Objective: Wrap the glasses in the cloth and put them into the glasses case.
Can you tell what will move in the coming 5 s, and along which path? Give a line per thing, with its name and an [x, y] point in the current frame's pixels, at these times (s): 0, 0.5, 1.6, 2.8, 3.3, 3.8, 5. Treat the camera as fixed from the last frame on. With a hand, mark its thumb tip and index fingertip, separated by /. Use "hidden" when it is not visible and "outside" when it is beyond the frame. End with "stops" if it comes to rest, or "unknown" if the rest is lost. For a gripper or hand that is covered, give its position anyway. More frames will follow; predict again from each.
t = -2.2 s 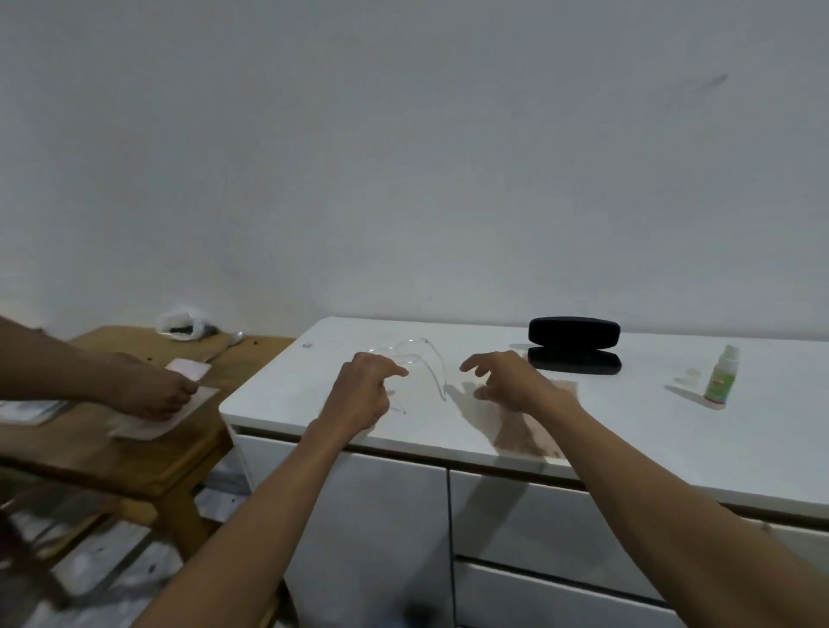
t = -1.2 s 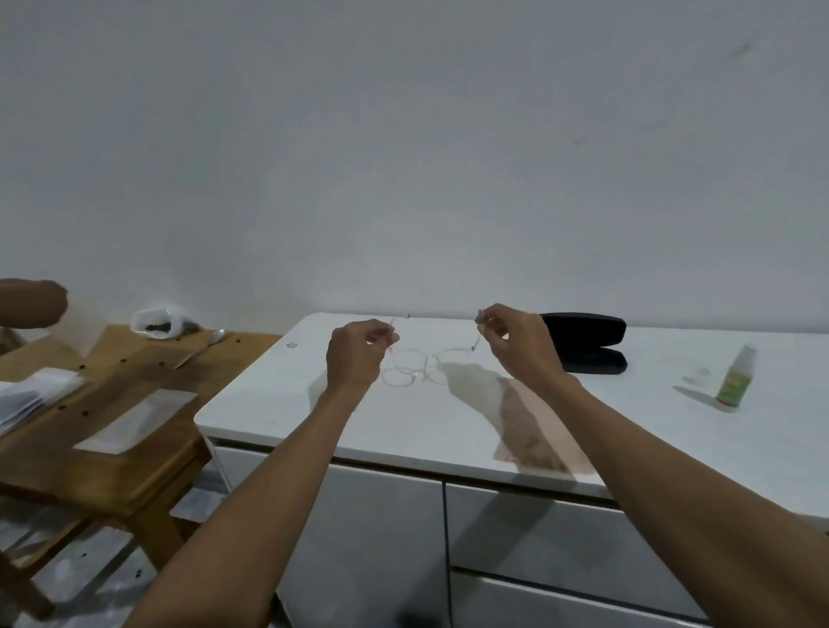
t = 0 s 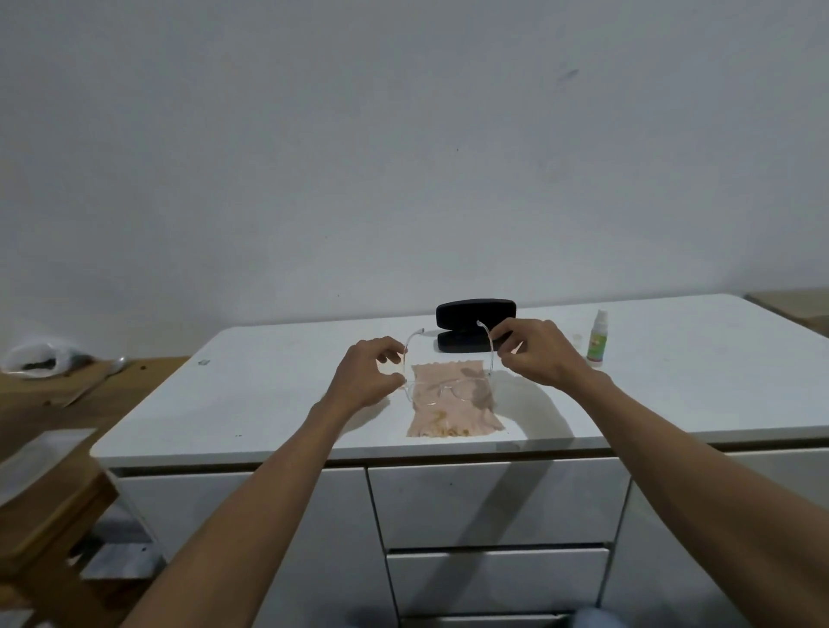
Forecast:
left hand: [400, 381]/[405, 360] [418, 369]/[414, 367] [413, 351]/[419, 380] [417, 432]/[420, 427] [412, 380]/[419, 382] [421, 372]/[417, 372] [414, 378]/[428, 369]
right hand: [511, 356]/[494, 344] [482, 364]/[480, 356] [472, 344]/[481, 368] [492, 427]/[485, 420] [491, 376]/[486, 377] [480, 374]/[476, 376] [489, 356]/[492, 353]

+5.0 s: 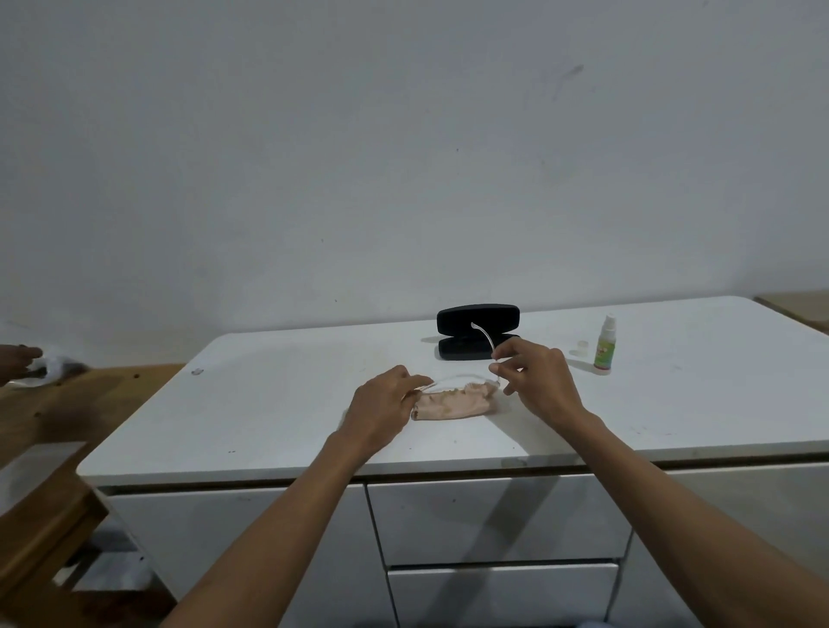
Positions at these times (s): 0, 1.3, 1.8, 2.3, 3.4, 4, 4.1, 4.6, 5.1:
clear-framed glasses: [456, 396] [449, 397] [455, 389] [471, 328] [475, 340] stops
peach cleaning cloth: [455, 404] [449, 404] [455, 396] [469, 333] [474, 345] stops
left hand: [414, 389]/[429, 379] [437, 419]/[434, 391] [430, 407]/[436, 383] [453, 346]/[457, 323] [453, 342]/[458, 332] [454, 354]/[451, 353] [453, 353]/[448, 353] [449, 350]/[446, 352] [447, 297]/[447, 323]
right hand: [493, 365]/[495, 362] [484, 407]/[470, 384] [487, 407]/[472, 377] [497, 342]/[488, 317] [497, 337]/[490, 333] [500, 346]/[504, 350] [500, 346]/[506, 352] [503, 346]/[512, 351] [494, 298]/[494, 304]

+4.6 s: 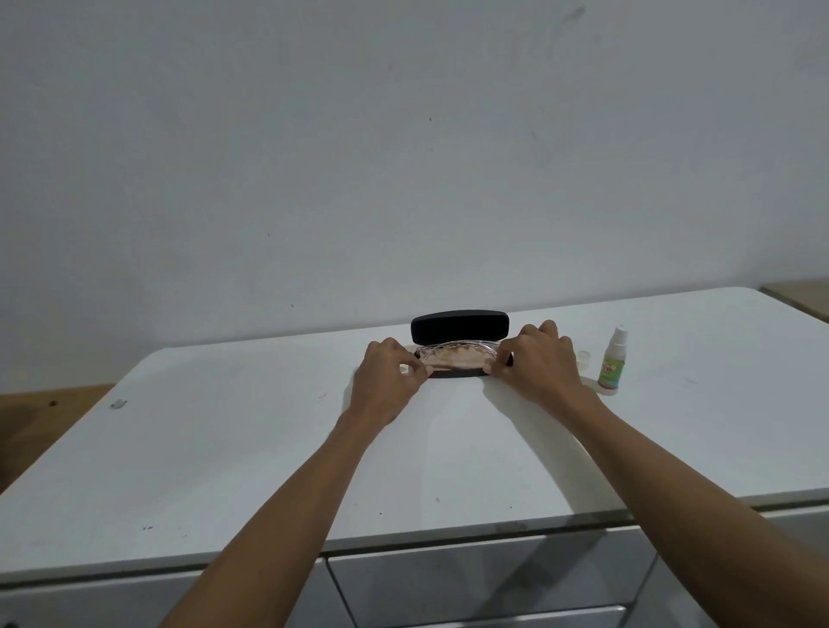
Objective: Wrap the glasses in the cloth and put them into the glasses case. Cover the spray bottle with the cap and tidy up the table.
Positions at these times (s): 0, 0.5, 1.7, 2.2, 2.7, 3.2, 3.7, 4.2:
black glasses case: [460, 342] [460, 343] [449, 343] [424, 322] stops
small clear bottle cap: [583, 359] [583, 359] [583, 359] [583, 359] [583, 359] [583, 359] [588, 360] [616, 321]
left hand: [428, 368]/[424, 371] [423, 304]/[424, 332] [429, 367]/[421, 341] [405, 338]/[399, 317] [420, 341]/[414, 316] [564, 367]/[566, 342] [585, 367]/[600, 370] [623, 328]/[619, 317]
right hand: [491, 360]/[501, 366] [479, 304]/[479, 308] [476, 355]/[478, 335] [447, 331]/[448, 314] [473, 324]/[467, 303] [610, 328]/[626, 293] [599, 356]/[607, 348] [602, 361]/[606, 353]

